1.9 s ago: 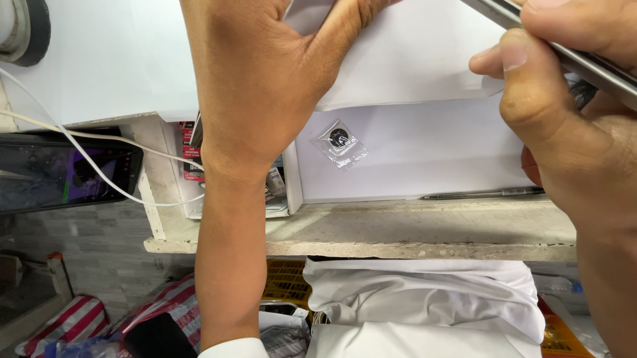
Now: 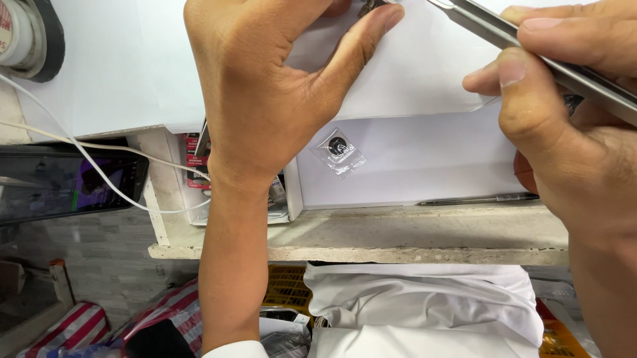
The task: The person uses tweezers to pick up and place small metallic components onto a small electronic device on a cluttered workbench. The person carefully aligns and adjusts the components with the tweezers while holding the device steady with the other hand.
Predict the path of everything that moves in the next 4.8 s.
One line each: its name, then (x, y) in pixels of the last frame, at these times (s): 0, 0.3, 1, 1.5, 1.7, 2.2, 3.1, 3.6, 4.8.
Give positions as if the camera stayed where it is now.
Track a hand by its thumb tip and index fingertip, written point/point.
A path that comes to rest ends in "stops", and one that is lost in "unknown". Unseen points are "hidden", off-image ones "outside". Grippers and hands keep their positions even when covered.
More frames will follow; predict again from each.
steel precision tweezers: hidden hidden hidden outside outside outside outside (543, 3) hidden
small metal holder with watch movement: (376, 4) (376, 7) (390, 7) (385, 12) (387, 14) (389, 14) outside outside (390, 10)
left hand: outside/(365, 5) outside/(363, 12) (396, 26)/(384, 6) (396, 25)/(384, 3) (400, 25)/(388, 1) (400, 22)/outside (367, 14)/outside (369, 15)/outside (367, 35)/outside

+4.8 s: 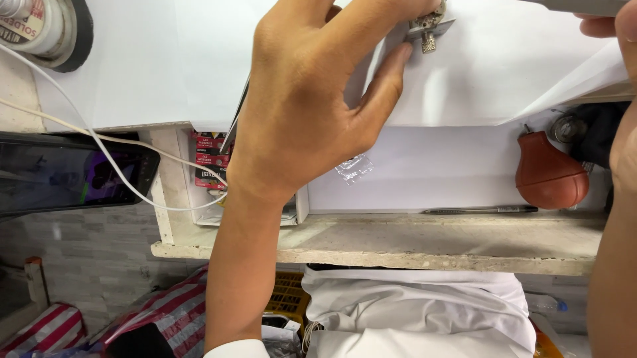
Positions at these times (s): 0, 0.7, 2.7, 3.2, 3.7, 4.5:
steel precision tweezers: hidden (555, 44) hidden hidden (543, 62) (529, 102)
small metal holder with watch movement: (427, 22) (423, 21) hidden hidden hidden (443, 40)
left hand: (400, 43)/(422, 10) (421, 32)/(395, 37) unknown

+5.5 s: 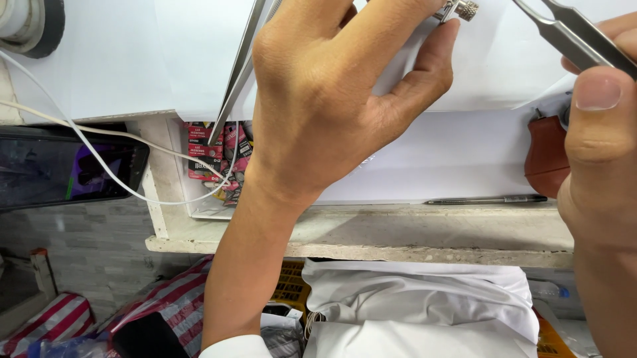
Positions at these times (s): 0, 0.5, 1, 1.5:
steel precision tweezers: (602, 52) (558, 72) (558, 64) (565, 73)
small metal holder with watch movement: (450, 7) (445, 9) (424, 19) (441, 13)
left hand: (428, 11)/(433, 7) (436, 6)/(418, 26) (437, 7)/(411, 33) outside/(425, 27)
right hand: (595, 64)/(566, 71) (549, 81)/(589, 90) (545, 78)/(580, 86) (549, 84)/(589, 93)

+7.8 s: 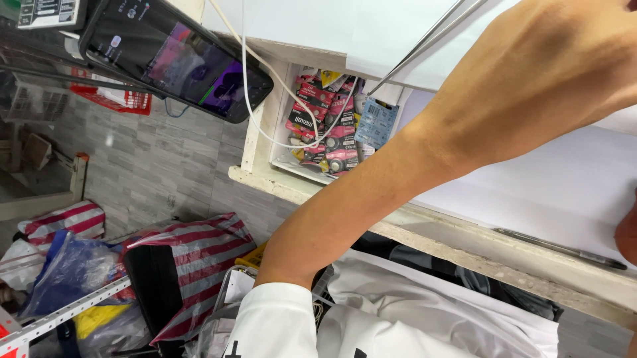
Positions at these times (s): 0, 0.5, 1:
left hand: (602, 52)/(592, 61) outside outside

